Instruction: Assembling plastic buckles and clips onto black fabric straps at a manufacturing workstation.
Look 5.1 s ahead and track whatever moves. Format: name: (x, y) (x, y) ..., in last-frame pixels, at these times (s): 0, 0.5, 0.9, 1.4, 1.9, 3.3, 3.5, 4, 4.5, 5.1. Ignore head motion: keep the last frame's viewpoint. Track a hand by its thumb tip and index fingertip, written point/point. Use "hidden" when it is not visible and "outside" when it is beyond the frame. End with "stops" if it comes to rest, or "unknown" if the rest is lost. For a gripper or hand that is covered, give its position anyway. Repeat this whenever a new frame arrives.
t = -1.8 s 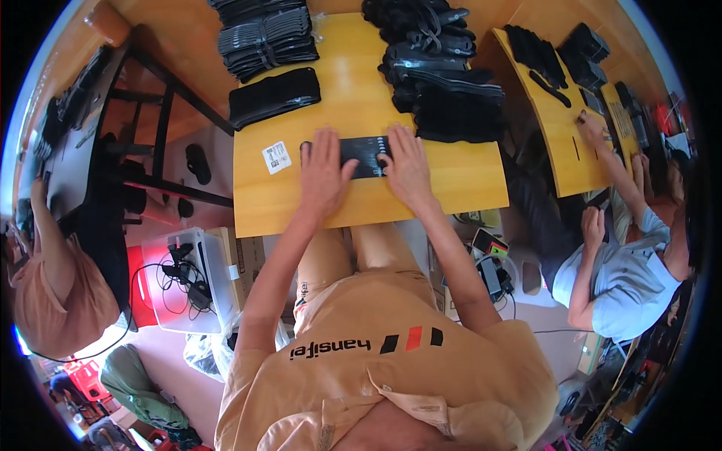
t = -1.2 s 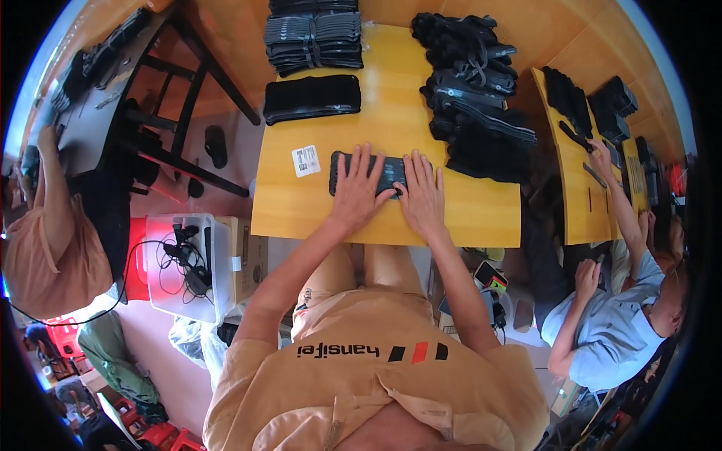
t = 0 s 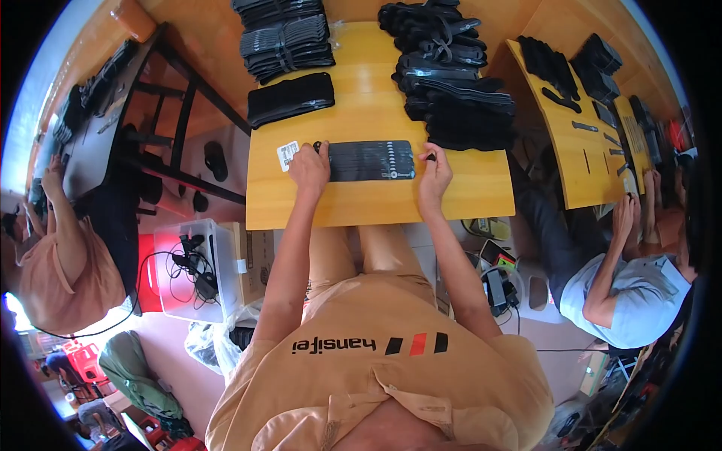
fanned set of gray-black straps: (364, 160) (366, 161) (374, 164) (294, 167) (324, 190) (321, 184) (340, 200) (332, 183) (326, 179) (315, 153)
left hand: (325, 143)/(312, 152) (327, 142)/(319, 152) (365, 143)/(351, 153) (226, 176)/(229, 189) (260, 191)/(264, 200) (324, 212)/(331, 201) (335, 227)/(345, 213) (287, 199)/(304, 199) (281, 184)/(285, 180) (271, 150)/(275, 151)
right hand: (430, 157)/(425, 146) (430, 156)/(424, 146) (434, 155)/(428, 144) (434, 158)/(428, 146) (391, 143)/(372, 156) (396, 147)/(388, 139) (348, 141)/(350, 117) (356, 132)/(355, 138) (373, 134)/(370, 150) (367, 119)/(364, 130)

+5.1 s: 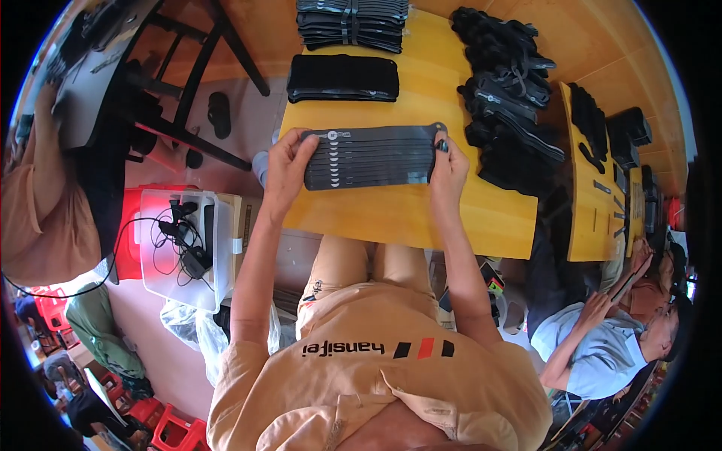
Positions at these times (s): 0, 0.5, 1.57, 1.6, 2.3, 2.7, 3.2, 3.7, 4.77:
fanned set of gray-black straps: (371, 157) (348, 74) (342, 71) stops
left hand: (315, 137)/(318, 138) (299, 45)/(295, 49) (360, 81)/(353, 56) (360, 82)/(352, 57) (384, 75)/(402, 24) unknown
right hand: (436, 136)/(426, 144) (403, 56)/(405, 65) (370, 79)/(372, 60) (369, 81)/(371, 61) (441, 174)/(440, 162) (458, 183)/(454, 174) stops

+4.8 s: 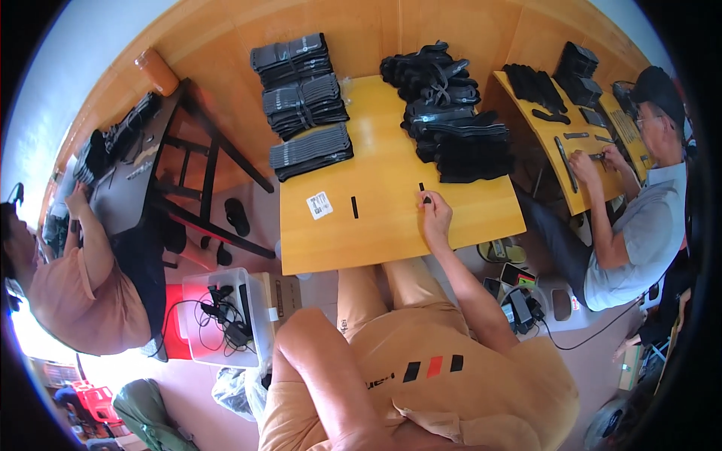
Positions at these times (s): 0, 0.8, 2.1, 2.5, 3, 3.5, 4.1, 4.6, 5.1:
right hand: (428, 199)/(422, 195) (468, 197)/(461, 194) (467, 158)/(478, 138) (461, 159)/(474, 139) unknown

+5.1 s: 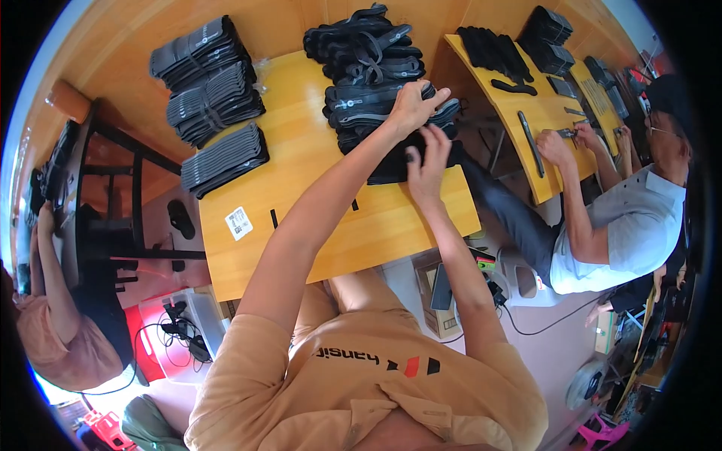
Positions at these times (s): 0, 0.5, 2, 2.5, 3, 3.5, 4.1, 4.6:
narrow stack of black straps: (424, 92) (427, 96) (262, 320) (265, 287) (292, 281) (293, 309) (280, 287) (275, 282)
left hand: (446, 89)/(434, 100) (443, 91)/(426, 102) (218, 303)/(224, 290) (220, 278)/(228, 263) (254, 278)/(258, 269) (243, 283)/(266, 276) (284, 290)/(290, 276) (271, 284)/(274, 268)
right hand: (413, 146)/(424, 126) (412, 118)/(417, 95) (414, 177)/(418, 147) (313, 314)/(294, 285) (333, 297)/(324, 278) (330, 325)/(314, 318) (313, 310)/(308, 287) (344, 285)/(327, 277)

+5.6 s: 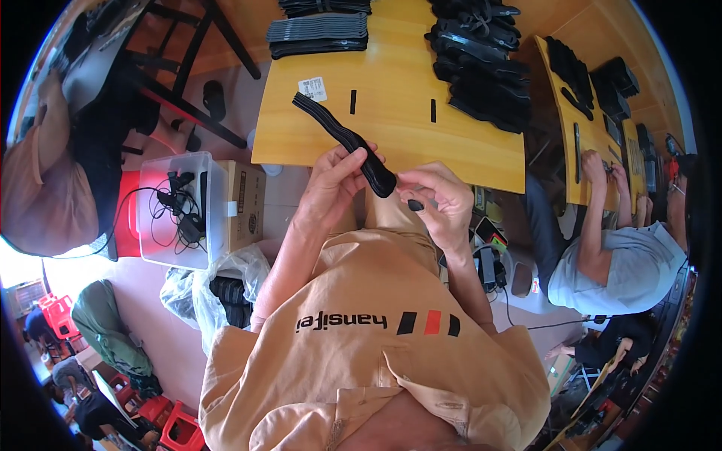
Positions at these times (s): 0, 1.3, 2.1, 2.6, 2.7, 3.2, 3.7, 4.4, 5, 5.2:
narrow stack of black straps: (350, 140) (344, 132) (344, 132) (341, 132) (341, 133) (336, 133) (344, 133) (349, 134) (366, 132) (365, 127)
left hand: (358, 150)/(371, 145) (369, 155)/(371, 147) (365, 151)/(368, 146) (368, 155)/(367, 148) (368, 155)/(367, 148) (377, 180)/(371, 150) (381, 180)/(377, 158) (383, 188)/(381, 166) (381, 188)/(381, 154) (375, 190)/(377, 150)
right hand: (404, 194)/(402, 173) (394, 193)/(392, 186) (392, 192)/(389, 181) (390, 191)/(385, 186) (390, 191)/(385, 186) (388, 190)/(388, 180) (392, 184)/(392, 177) (390, 190)/(394, 183) (389, 190)/(393, 183) (385, 190)/(387, 184)

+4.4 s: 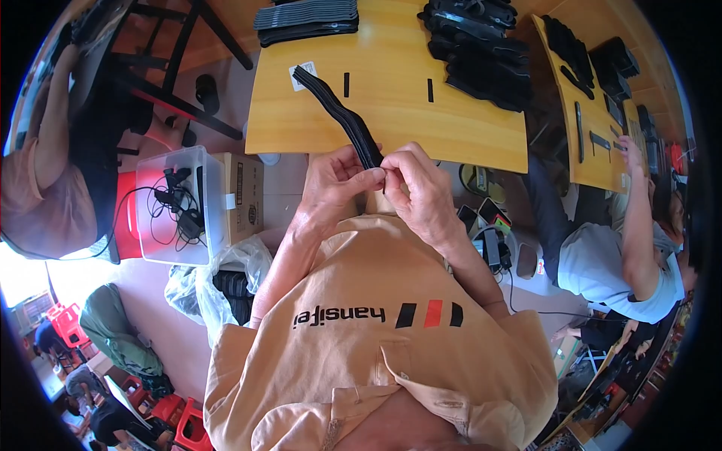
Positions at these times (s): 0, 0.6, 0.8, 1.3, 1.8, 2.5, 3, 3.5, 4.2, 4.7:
narrow stack of black straps: (344, 117) (361, 114) (360, 109) (359, 108) (368, 109) (369, 117) (362, 115) (358, 110) (358, 114) (358, 118)
left hand: (381, 172)/(379, 149) (379, 171)/(379, 137) (374, 173)/(374, 132) (375, 174)/(372, 133) (369, 169)/(372, 138) (378, 166)/(386, 141) (376, 169)/(381, 143) (370, 173)/(377, 145) (375, 171)/(372, 144) (377, 174)/(373, 154)

